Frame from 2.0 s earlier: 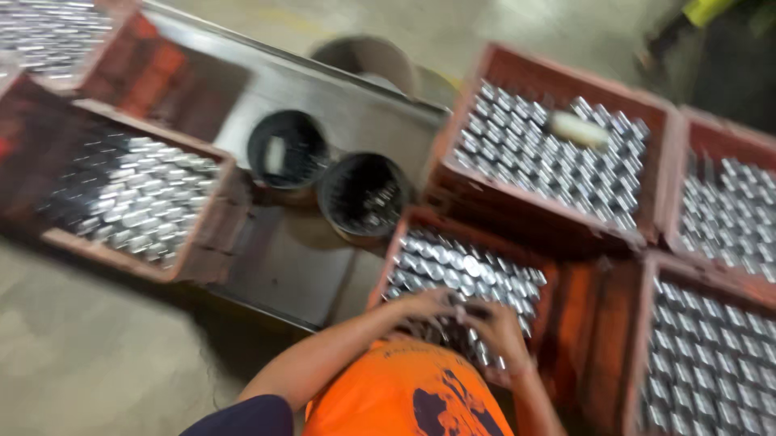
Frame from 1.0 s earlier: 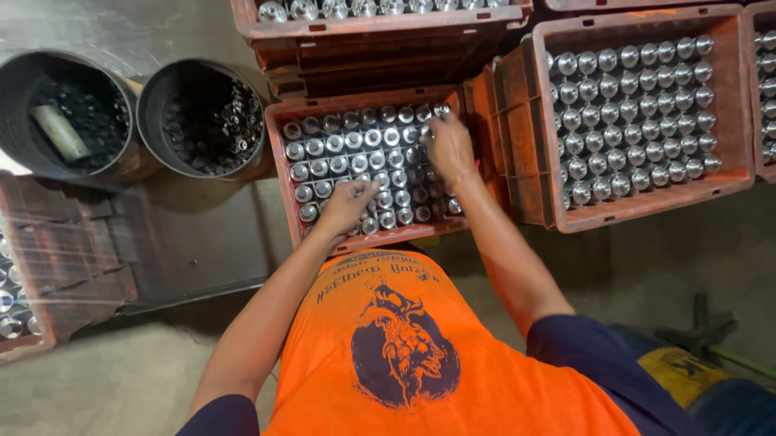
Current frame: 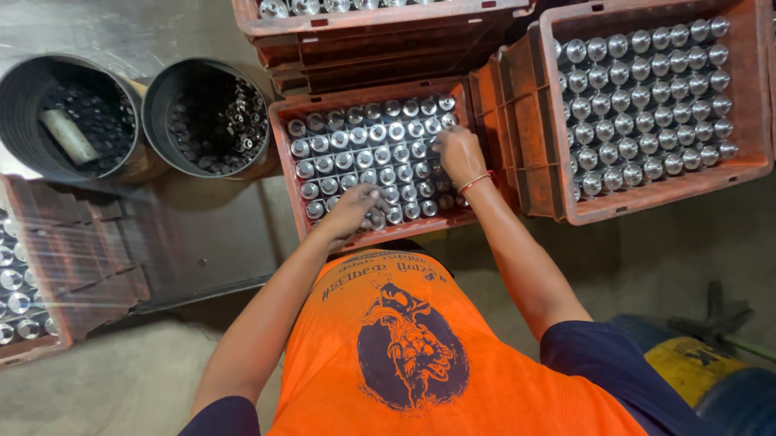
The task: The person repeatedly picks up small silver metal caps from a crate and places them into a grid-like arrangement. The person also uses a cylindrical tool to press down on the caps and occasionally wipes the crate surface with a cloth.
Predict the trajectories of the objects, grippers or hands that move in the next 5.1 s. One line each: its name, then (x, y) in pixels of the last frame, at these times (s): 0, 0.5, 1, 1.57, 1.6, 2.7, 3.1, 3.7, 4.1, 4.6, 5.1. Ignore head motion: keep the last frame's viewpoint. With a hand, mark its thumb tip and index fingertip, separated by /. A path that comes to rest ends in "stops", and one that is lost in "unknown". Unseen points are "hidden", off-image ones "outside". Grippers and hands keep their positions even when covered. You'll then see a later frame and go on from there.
left hand: (377, 191)/(385, 197) (399, 192)/(403, 207) (384, 197)/(392, 192) (402, 212)/(399, 195) (403, 216)/(400, 199) (412, 209)/(408, 215) (401, 223)/(409, 221) (414, 210)/(409, 218) (419, 222)/(416, 227) (384, 219)/(386, 205) (401, 209)/(400, 182)
right hand: (430, 139)/(435, 138) (402, 207)/(406, 196) (437, 167)/(439, 163) (411, 214)/(409, 195) (408, 221)/(406, 203) (416, 216)/(422, 194) (447, 213)/(447, 204) (446, 208)/(445, 198) (441, 225)/(437, 211) (463, 197)/(463, 200) (409, 222)/(413, 196)

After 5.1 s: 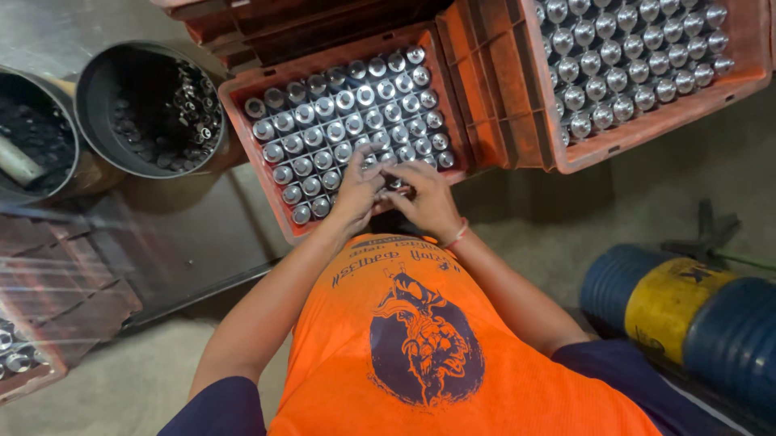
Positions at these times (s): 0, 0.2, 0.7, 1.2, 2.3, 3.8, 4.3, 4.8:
left hand: (385, 177)/(379, 148) (392, 175)/(387, 147) (382, 187)/(386, 181) (399, 169)/(398, 160) (290, 159)/(282, 139) (22, 103)/(22, 101) outside outside
right hand: (394, 190)/(393, 163) (392, 193)/(390, 149) (447, 139)/(444, 140) (443, 134)/(440, 135) (434, 102)/(433, 104) unknown

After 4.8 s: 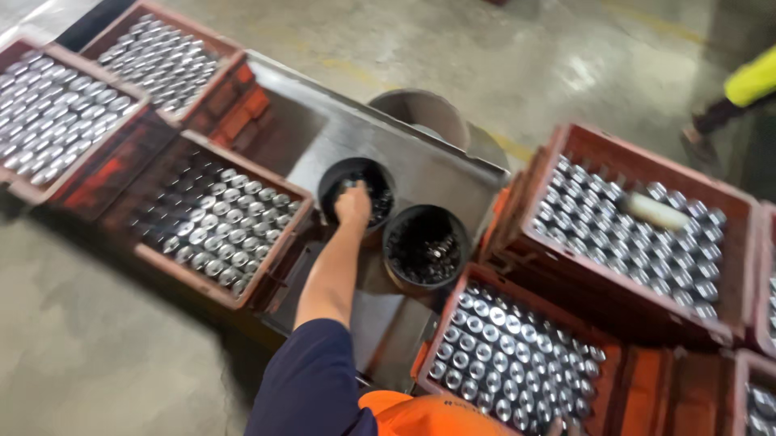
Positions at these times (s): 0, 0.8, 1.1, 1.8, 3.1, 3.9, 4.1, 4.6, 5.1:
handful of small dark metal caps: hidden (450, 323) (526, 420) (484, 419) (499, 416) (492, 410) (500, 404) (495, 409) (435, 348)
left hand: (362, 180)/(360, 183) (466, 301)/(467, 303) (524, 415)/(523, 420) (502, 403)/(507, 410) (517, 401)/(515, 413) (504, 399)/(515, 403) (510, 393)/(512, 387) (511, 395)/(517, 401) (442, 331)/(448, 337)
right hand: (561, 408)/(573, 409) (580, 433)/(592, 421) (544, 435)/(553, 410) (609, 375)/(604, 377) (563, 410)/(567, 405) (598, 395)/(600, 394) (541, 399)/(549, 393) (586, 375)/(595, 371) (600, 354)/(598, 355)

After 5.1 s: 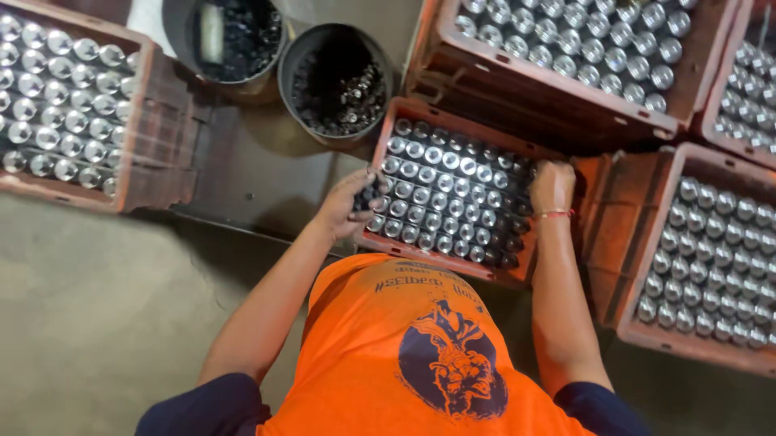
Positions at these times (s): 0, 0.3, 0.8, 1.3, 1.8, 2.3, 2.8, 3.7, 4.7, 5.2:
cream cylindrical pressing tool: (212, 34) (212, 34) (210, 26) (207, 17) (204, 8) (426, 228) (394, 216) (389, 220) (404, 184) (423, 138)
handful of small dark metal caps: (366, 196) (333, 143) (227, 9) hidden hidden hidden hidden hidden hidden hidden
left hand: (371, 176)/(378, 181) (326, 119)/(338, 124) outside (237, 15)/(238, 2) (221, 30)/outside (413, 246)/(415, 210) (356, 227)/(355, 220) (392, 237)/(382, 206) (367, 234)/(358, 228) (369, 233)/(360, 226)
right hand: (538, 164)/(536, 166) (542, 158)/(541, 157) (530, 168)/(546, 159) (519, 228)/(538, 219) (469, 249)/(484, 239) (427, 232)/(441, 200) (398, 222)/(405, 200) (401, 224)/(391, 189) (398, 193)/(408, 172) (409, 147)/(429, 119)

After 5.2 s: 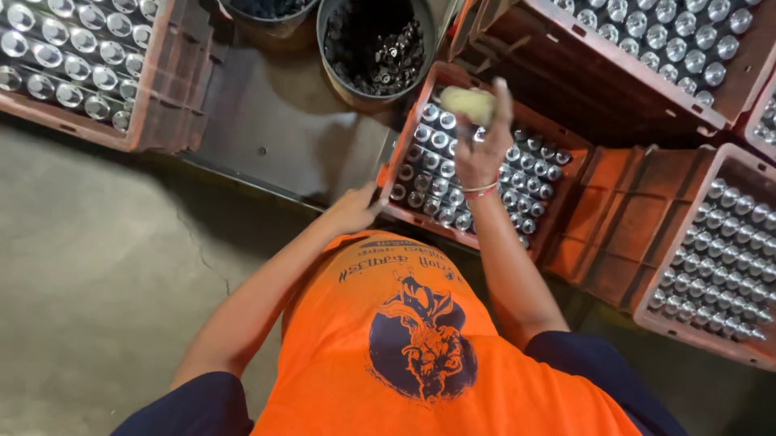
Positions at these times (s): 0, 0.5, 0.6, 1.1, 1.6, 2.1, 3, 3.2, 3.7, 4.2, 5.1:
cream cylindrical pressing tool: (468, 104) (461, 71) (487, 76) (485, 108) (443, 161) (425, 203) (458, 172) (473, 151) (519, 106) (531, 115) (500, 189)
right hand: (452, 113)/(483, 84) (454, 82)/(473, 44) (474, 78)/(503, 47) (477, 116)/(499, 87) (437, 170)/(447, 148) (434, 211)/(444, 189) (453, 178)/(461, 159) (465, 161)/(481, 138) (497, 111)/(528, 87) (523, 123)/(552, 100) (488, 197)/(508, 182)

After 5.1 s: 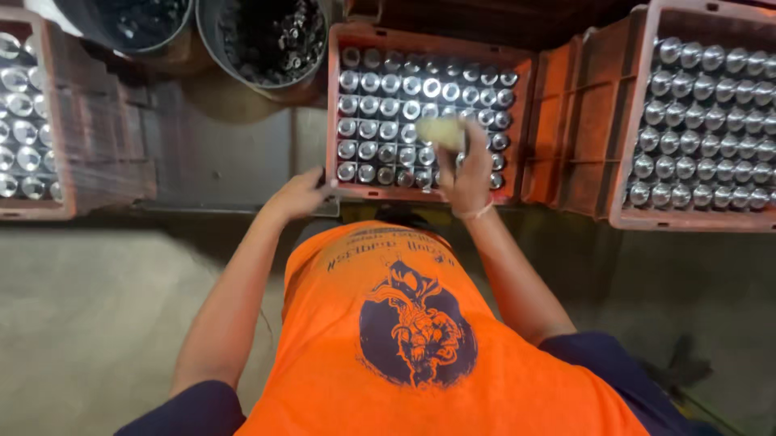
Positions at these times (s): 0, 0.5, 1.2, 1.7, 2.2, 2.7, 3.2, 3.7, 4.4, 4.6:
cream cylindrical pressing tool: (441, 131) (432, 169) (449, 131) (469, 79) (458, 45) (470, 83) (457, 138) (489, 152) (478, 159) (503, 138)
right hand: (433, 143)/(446, 120) (432, 182)/(440, 158) (441, 138)/(455, 116) (460, 93)/(483, 68) (456, 55)/(477, 19) (474, 91)/(482, 60) (459, 142)/(474, 113) (476, 164)/(500, 141) (480, 166)/(503, 142) (487, 144)/(497, 129)

